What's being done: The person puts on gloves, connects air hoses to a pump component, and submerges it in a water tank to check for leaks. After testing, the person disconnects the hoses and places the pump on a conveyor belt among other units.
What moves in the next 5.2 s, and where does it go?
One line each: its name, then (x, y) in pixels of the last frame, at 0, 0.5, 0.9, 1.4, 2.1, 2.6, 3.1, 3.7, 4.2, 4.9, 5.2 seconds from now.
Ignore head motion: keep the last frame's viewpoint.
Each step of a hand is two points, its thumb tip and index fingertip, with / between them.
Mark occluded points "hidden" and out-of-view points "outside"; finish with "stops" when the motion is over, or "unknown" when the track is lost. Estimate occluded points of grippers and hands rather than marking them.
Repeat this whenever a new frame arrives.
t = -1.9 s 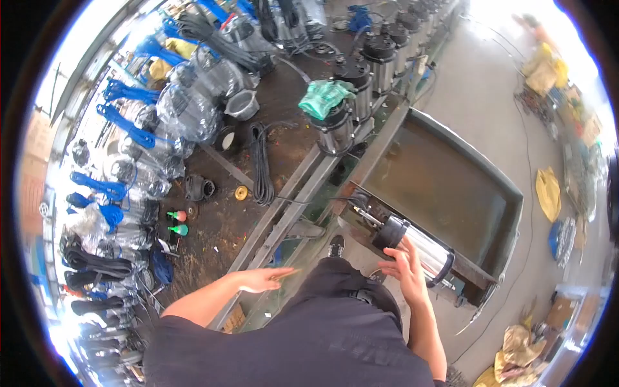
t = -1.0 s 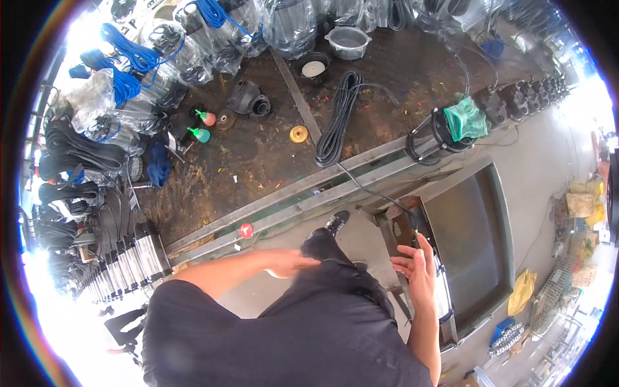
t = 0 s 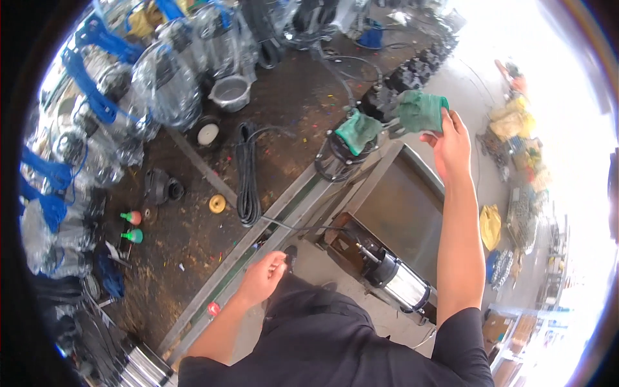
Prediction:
left hand: (283, 267)/(283, 257) (407, 269)/(401, 270) (400, 296)/(401, 294) (409, 323)/(419, 324) (412, 312)/(421, 311) (415, 281)/(414, 274) (417, 275)/(423, 269) (417, 256)/(414, 251) (337, 125)/(330, 128) (406, 265)/(405, 265) (400, 272)/(402, 272)
right hand: (445, 110)/(435, 112) (417, 276)/(421, 265) (397, 308)/(407, 310) (420, 301)/(419, 290) (448, 268)/(432, 255) (470, 258)/(468, 241) (463, 253)/(459, 239) (504, 230)/(488, 199) (413, 241)/(396, 241) (398, 275)/(389, 268) (395, 284)/(388, 282)

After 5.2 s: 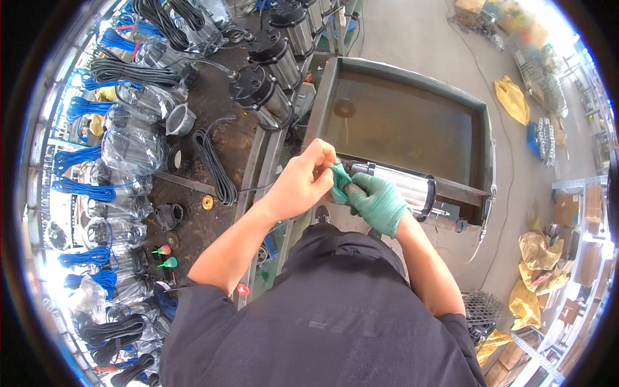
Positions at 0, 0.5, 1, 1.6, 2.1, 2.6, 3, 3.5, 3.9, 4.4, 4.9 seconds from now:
metal air chuck with hose: (487, 211) (487, 211) (487, 211) (487, 211) (487, 211) (487, 211) (487, 211) (490, 206) (486, 216) (444, 236) (442, 234)
left hand: (331, 173)/(333, 173) (335, 169)/(345, 160) (344, 148)/(358, 141) (344, 175)/(350, 160) (336, 123)/(362, 116) (326, 128)/(357, 139) (358, 197)/(358, 161) (350, 202)/(356, 163) (351, 206)/(358, 161) (380, 211)/(390, 168) (384, 211)/(392, 168)
right hand: (349, 190)/(346, 192) (348, 205)/(354, 202) (338, 215)/(341, 210) (348, 183)/(353, 177) (353, 189)/(359, 178) (368, 225)/(369, 211) (436, 204)/(431, 204) (488, 203)/(493, 206) (492, 200)/(496, 200) (447, 212)/(441, 211) (446, 212)/(441, 212)

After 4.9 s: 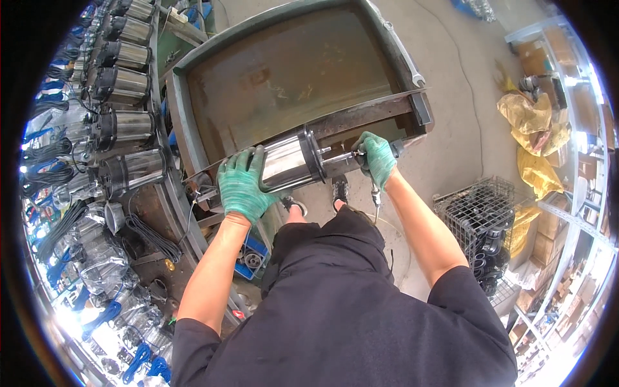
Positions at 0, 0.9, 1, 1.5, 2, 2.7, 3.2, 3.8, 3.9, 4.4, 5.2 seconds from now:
steel and black pump motor: (279, 164) (238, 187) (238, 187) (269, 171) stops
metal air chuck with hose: (370, 174) (187, 226) (184, 228) (181, 225) (204, 224) (202, 222) (216, 198) (428, 113) stops
dark metal hook: hidden hidden hidden hidden hidden hidden hidden hidden hidden (402, 148) (397, 176)
left hand: (282, 193)/(259, 147) (176, 218)/(194, 199) (170, 219)/(187, 203) (162, 219)/(174, 206) (194, 196)/(203, 200) (196, 193)/(205, 198) (193, 174)/(211, 165) (179, 220)/(175, 212) (182, 222)/(175, 215) (199, 216)/(192, 209) (205, 204)/(204, 212)
right hand: (364, 144)/(356, 148) (242, 171)/(235, 146) (254, 162)/(250, 139) (291, 140)/(292, 132) (292, 140)/(292, 133) (293, 140)/(292, 132) (265, 210)/(263, 191) (427, 132)/(435, 129) (423, 136)/(430, 129) (404, 155)/(402, 142) (434, 208)/(423, 205)

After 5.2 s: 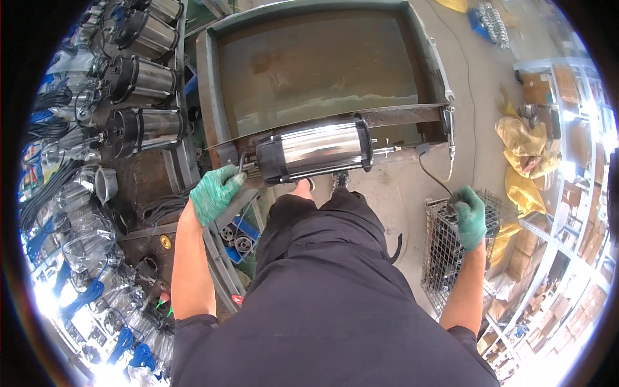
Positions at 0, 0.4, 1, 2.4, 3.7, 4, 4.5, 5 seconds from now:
steel and black pump motor: (314, 150) (314, 150) (292, 132) (312, 94) stops
dark metal hook: (432, 176) (401, 159) (404, 116) (374, 89) stops
coiled black power cable: (168, 208) (167, 208) (156, 209) (155, 195) (175, 187) stops
left hand: (242, 176)/(235, 186) (234, 176)/(234, 186) (181, 137)/(189, 158) (241, 96)/(243, 97) (243, 114)/(242, 116) stops
right hand: (460, 207)/(452, 203) (422, 158)/(414, 160) (450, 89)/(436, 86) (389, 80)/(383, 78) stops

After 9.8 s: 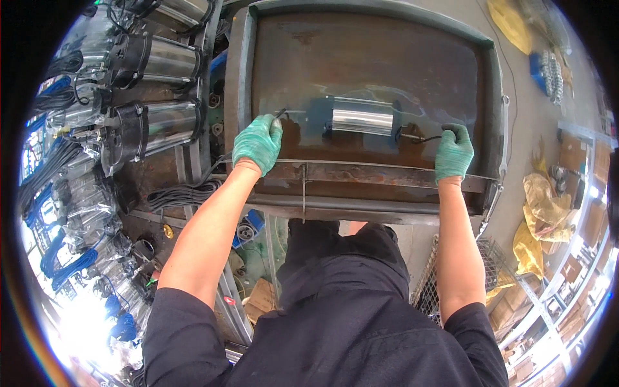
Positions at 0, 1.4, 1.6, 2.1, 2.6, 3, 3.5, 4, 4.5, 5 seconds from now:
steel and black pump motor: (356, 117) (309, 232) (322, 263) (346, 242) (350, 210) (350, 210) (350, 210) (350, 210) (351, 202) (349, 206)
dark metal hook: (430, 138) (490, 223) (472, 249) (462, 248) (418, 257) (436, 226) (447, 204) (454, 211) hidden hidden
coiled black power cable: (182, 196) (179, 245) (184, 253) (160, 265) (172, 227) (181, 209) (167, 210) stops
left hand: (276, 120)/(270, 121) (120, 151)/(144, 175) (131, 181)/(158, 201) (194, 182)/(214, 190) (216, 170)/(218, 156) (236, 184)/(236, 171) (235, 197)/(219, 174) (248, 172)/(252, 165) (261, 161)/(265, 177) (255, 195)/(258, 173)
right hand: (449, 132)/(444, 126) (553, 223)/(542, 201) (523, 246)/(514, 230) (495, 240)/(491, 233) (425, 263)/(420, 253) (449, 226)/(452, 220) (446, 207)/(453, 203) (449, 216)/(458, 206) (418, 216)/(426, 209) (414, 217)/(416, 212)

